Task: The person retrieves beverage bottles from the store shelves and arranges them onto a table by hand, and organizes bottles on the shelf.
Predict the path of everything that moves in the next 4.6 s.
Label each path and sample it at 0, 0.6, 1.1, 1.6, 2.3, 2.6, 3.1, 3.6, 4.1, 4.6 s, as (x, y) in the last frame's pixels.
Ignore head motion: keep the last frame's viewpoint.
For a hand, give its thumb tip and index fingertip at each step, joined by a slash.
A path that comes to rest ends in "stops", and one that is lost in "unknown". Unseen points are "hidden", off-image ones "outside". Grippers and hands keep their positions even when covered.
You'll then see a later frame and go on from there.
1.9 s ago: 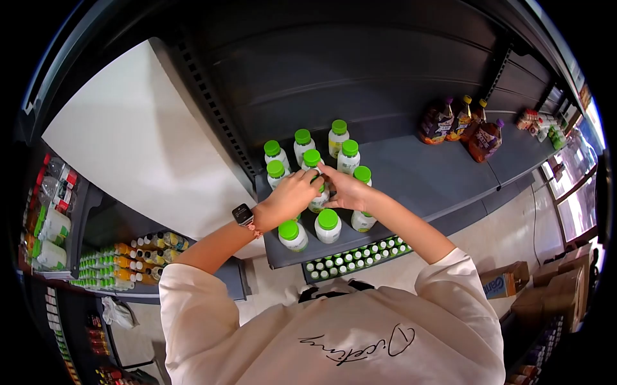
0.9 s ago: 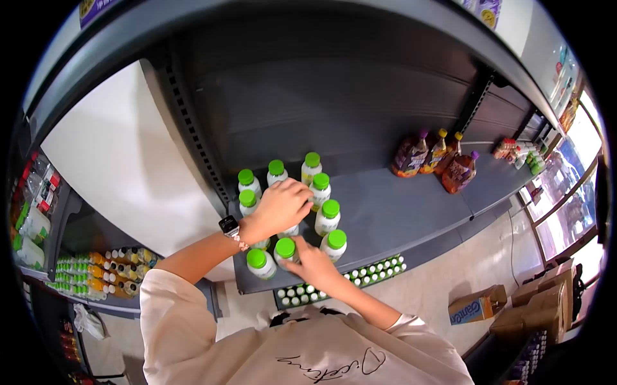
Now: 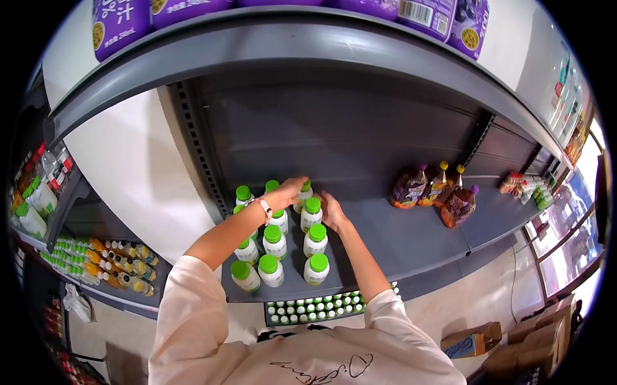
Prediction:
purple-capped iced tea bottle: (460, 207) (460, 207) (460, 207) (460, 207) (460, 207) (458, 214) (422, 271) (356, 341) outside outside
left hand: (305, 177)/(308, 183) (310, 211)/(316, 217) (322, 279)/(309, 262) (323, 291)/(307, 273) (418, 281)/(412, 272) (452, 246)/(439, 234) (435, 283)/(412, 260) (380, 351)/(330, 348) outside outside
right hand: (322, 191)/(308, 193) (323, 201)/(300, 208) (329, 222)/(319, 220) (333, 249)/(324, 242) (449, 217)/(475, 212) (461, 217)/(474, 204) (436, 283)/(431, 248) (385, 352)/(349, 330) outside outside

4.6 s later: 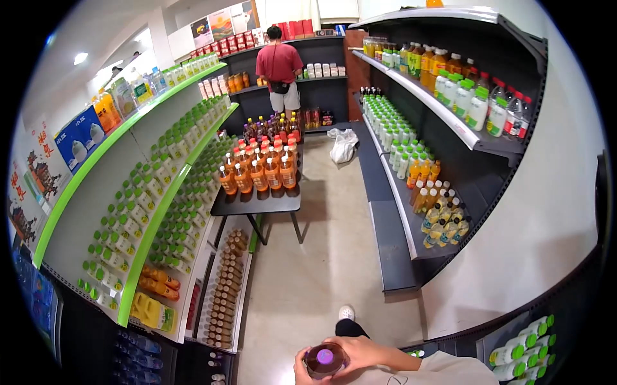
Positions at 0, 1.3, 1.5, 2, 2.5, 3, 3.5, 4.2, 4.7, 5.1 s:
purple-capped iced tea bottle: (325, 360) (334, 149) (335, 136) (335, 115) (336, 101) (312, 96) (296, 97) (286, 104) stops
left hand: (333, 377)/(307, 348) (338, 162)/(329, 147) (337, 148)/(330, 134) (337, 125)/(331, 117) (338, 108)/(333, 102) (316, 102)/(310, 99) (300, 100)/(296, 98) (288, 107)/(285, 108) (290, 104)/(284, 104) (319, 113)/(317, 118)
right hand: (333, 375)/(326, 342) (338, 155)/(338, 143) (338, 143)/(338, 132) (338, 121)/(337, 115) (340, 107)/(337, 101) (318, 102)/(313, 98) (303, 106)/(297, 102) (291, 114)/(284, 112) (290, 116)/(282, 113) (301, 124)/(296, 119)

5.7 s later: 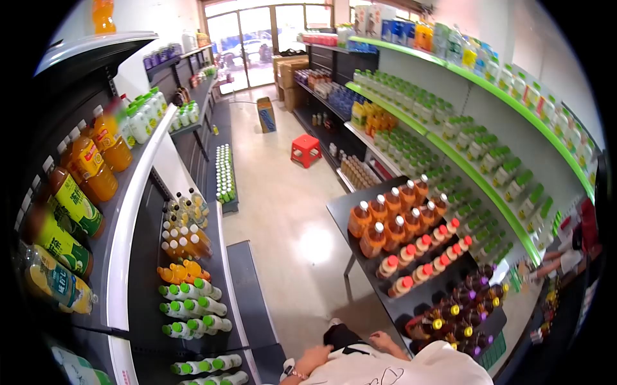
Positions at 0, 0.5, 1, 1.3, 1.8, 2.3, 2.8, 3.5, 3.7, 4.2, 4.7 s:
purple-capped iced tea bottle: hidden (180, 99) (180, 99) (180, 99) (180, 99) (180, 99) (180, 99) (180, 99) (180, 99) (181, 98) (193, 91)
left hand: (336, 357)/(332, 347) (313, 284)/(307, 279) (305, 227)/(301, 224) (277, 216)/(276, 216) (270, 160)/(269, 160) (260, 153)/(258, 155) (251, 122)/(250, 124) (213, 87)/(210, 88) (199, 84)/(194, 86) (183, 94)/(175, 94) (197, 86)/(191, 87)
right hand: (369, 340)/(370, 337) (333, 281)/(335, 282) (312, 238)/(313, 241) (317, 205)/(318, 208) (319, 189)/(323, 192) (296, 164)/(297, 167) (279, 133)/(279, 134) (235, 103)/(235, 104) (218, 97)/(217, 98) (203, 92)/(202, 93) (201, 95)/(196, 94)

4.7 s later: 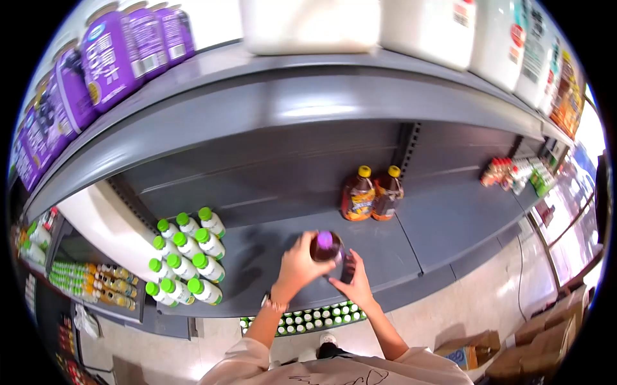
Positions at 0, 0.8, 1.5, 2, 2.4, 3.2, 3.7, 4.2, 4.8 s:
purple-capped iced tea bottle: (325, 248) outside outside outside outside (68, 346) (56, 334) (54, 336) hidden
left hand: (334, 261)/(317, 235) outside unknown
right hand: (330, 282)/(348, 254) outside/(165, 380) outside (101, 374)/(109, 384) (81, 369)/(90, 380) (64, 334)/(67, 341) (53, 328)/(53, 333) (52, 331)/(52, 334) unknown

